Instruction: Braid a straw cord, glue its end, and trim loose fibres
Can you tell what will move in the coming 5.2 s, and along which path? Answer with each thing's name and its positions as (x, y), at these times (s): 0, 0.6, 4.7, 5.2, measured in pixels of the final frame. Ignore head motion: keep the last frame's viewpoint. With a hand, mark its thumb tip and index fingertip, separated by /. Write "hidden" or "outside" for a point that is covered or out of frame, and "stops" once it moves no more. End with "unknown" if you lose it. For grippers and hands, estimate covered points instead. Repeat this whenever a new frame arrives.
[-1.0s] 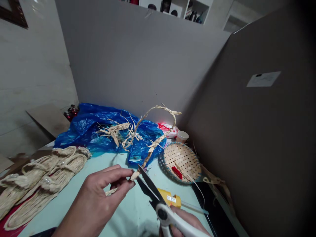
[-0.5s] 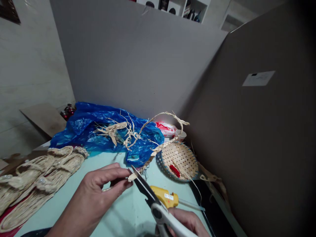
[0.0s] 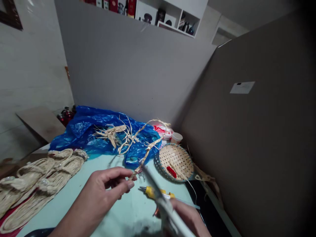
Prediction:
white-handled scissors: hidden (172, 166) (181, 172) (179, 173)
braided straw cord: (140, 168) (154, 196) (160, 199) (158, 201)
left hand: (134, 179)/(135, 179) (149, 210)/(152, 204) unknown

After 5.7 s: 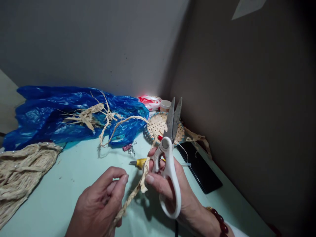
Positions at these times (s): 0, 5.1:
right hand: (147, 178)/(151, 156) (152, 170)/(158, 157)

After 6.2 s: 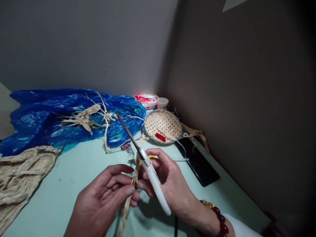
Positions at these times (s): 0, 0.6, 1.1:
white-handled scissors: (144, 160) (144, 158) (156, 154)
braided straw cord: (135, 178) (136, 178) (113, 156)
left hand: (140, 181)/(131, 173) (139, 181)/(134, 175) (115, 168)/(112, 165)
right hand: (133, 193)/(144, 158) (134, 185)/(147, 157) (155, 167)/(155, 149)

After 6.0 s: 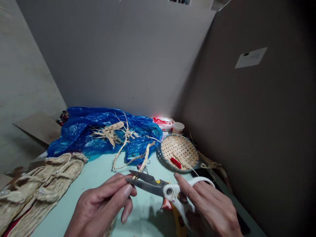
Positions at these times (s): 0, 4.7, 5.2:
white-handled scissors: (170, 192) (157, 202) (139, 218)
braided straw cord: (141, 169) (132, 191) (109, 214)
left hand: (135, 189)/(136, 180) (142, 222)/outside outside
right hand: (191, 198)/(179, 177) (177, 210)/(163, 189) (166, 226)/(146, 206)

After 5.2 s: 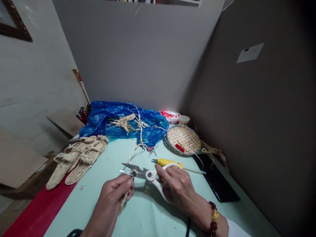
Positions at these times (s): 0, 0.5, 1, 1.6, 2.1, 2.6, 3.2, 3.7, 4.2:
white-handled scissors: (150, 176) (148, 176) (150, 179) (149, 179) (153, 176) (165, 162) (170, 158) (176, 152) (173, 154)
braided straw cord: (131, 165) (130, 163) (131, 164) (130, 164) (130, 161) (142, 172) (157, 178) (159, 175) (157, 177)
left hand: (136, 179)/(135, 187) (136, 175)/(136, 178) (138, 181)/(136, 191) (136, 179)/(133, 191) (135, 176)/(130, 185) (139, 179)/(144, 190) (154, 186)/(154, 199) (154, 187)/(152, 195) (153, 182)/(151, 191)
right hand: (170, 184)/(155, 168) (167, 187)/(152, 168) (167, 181)/(155, 170) (166, 183)/(154, 170) (167, 178)/(157, 169) (159, 173)/(159, 164) (161, 172)/(168, 160) (165, 166)/(172, 157) (162, 170)/(171, 158)

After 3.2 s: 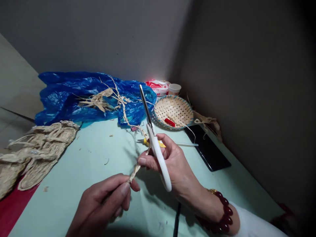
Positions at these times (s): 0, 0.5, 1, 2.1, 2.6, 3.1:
white-handled scissors: (153, 140) (161, 130) (158, 133) (138, 160) (136, 162) (137, 160)
braided straw cord: (137, 169) (139, 164) (136, 167) (100, 149) stops
left hand: (133, 179)/(136, 191) (132, 180)/(133, 188) (131, 175)/(132, 182) (91, 170)/(99, 168) unknown
right hand: (138, 164)/(152, 142) (145, 153)/(156, 137) (141, 158)/(155, 139) (157, 160)/(140, 145) (156, 157)/(140, 143) (158, 157)/(142, 148)

